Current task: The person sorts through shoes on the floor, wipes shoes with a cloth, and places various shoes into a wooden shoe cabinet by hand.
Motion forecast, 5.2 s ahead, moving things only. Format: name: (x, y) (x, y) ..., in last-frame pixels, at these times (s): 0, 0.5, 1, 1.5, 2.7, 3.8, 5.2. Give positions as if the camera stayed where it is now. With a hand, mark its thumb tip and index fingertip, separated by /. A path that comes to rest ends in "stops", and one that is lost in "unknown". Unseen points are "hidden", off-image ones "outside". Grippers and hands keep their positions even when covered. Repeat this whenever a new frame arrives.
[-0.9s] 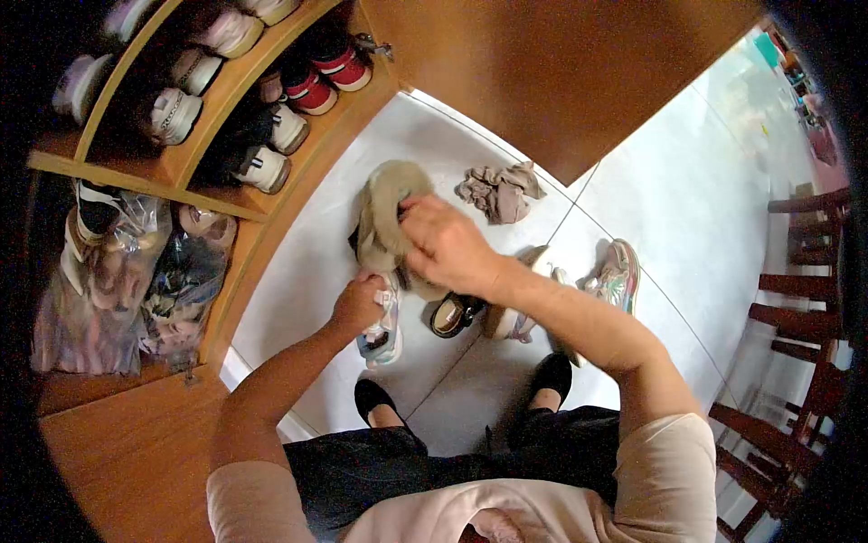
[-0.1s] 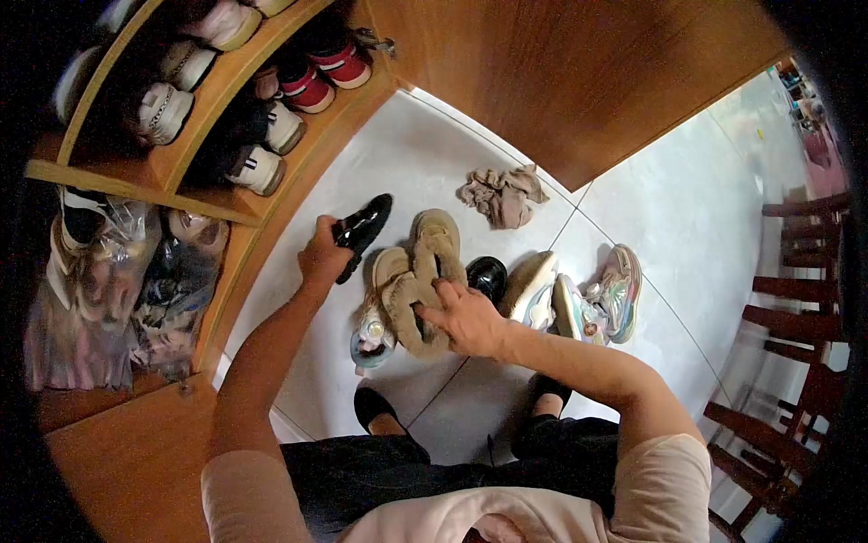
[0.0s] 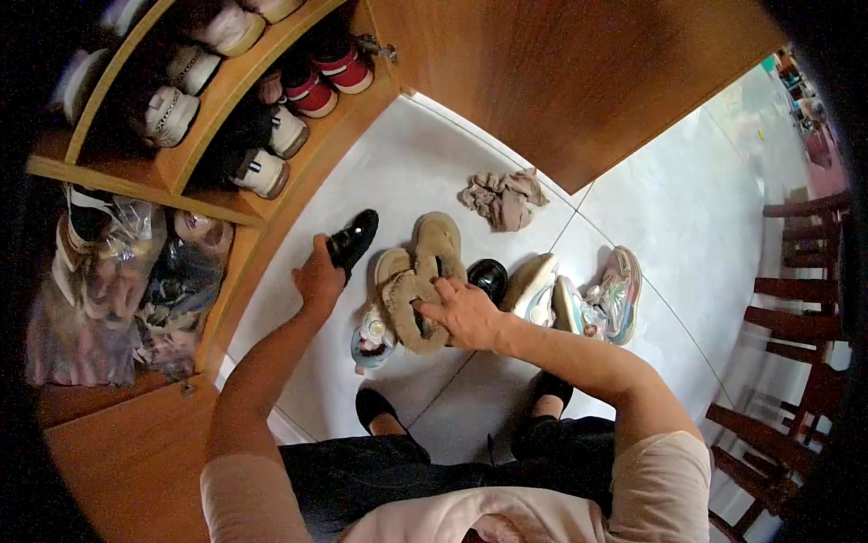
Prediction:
beige fur-lined boot: (407, 300) (414, 236) (428, 239) (360, 211) hidden hidden hidden
beige fur-lined boot: (438, 248) (452, 207) (467, 212) (427, 185) hidden hidden hidden
black patent strap shoe: (351, 243) (357, 262) stops
white, lilac and mint sneaker: (532, 291) (532, 291) (532, 291) (532, 291) (532, 291) (532, 291) (481, 239)
left hand: (335, 268)/(323, 241) (447, 300)/(441, 255) (447, 283)/(444, 269) (383, 249)/(381, 232) unknown
right hand: (449, 329)/(419, 305) (452, 269)/(440, 256) (488, 259)/(483, 242) (433, 225)/(445, 202) unknown

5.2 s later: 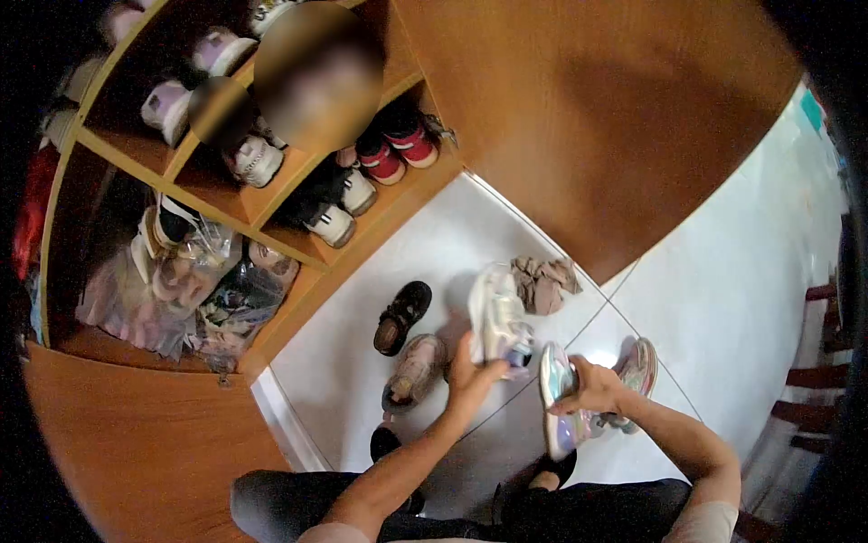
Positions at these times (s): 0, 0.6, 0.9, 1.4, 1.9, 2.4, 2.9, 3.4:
white, lilac and mint sneaker: (499, 319) (463, 318) (460, 313) (463, 303) (489, 261) (482, 272) (510, 294) (512, 246)
white, lilac and mint sneaker: (566, 400) (507, 300) (507, 301) (520, 297) (460, 285) (447, 314) (452, 311) (439, 263)
left hand: (503, 362)/(487, 332) (445, 319)/(440, 310) (472, 337)/(458, 327) (471, 348)/(464, 348) (443, 332)/(432, 315) (444, 324)/(436, 304) (450, 347)/(444, 320) (457, 329)/(436, 326)
right hand: (554, 414)/(571, 361) (529, 320)/(538, 270) (531, 331)/(541, 293) (541, 338)/(545, 328) (488, 333)/(493, 319) (471, 331)/(481, 303) (530, 323)/(533, 323) (516, 315)/(529, 312)

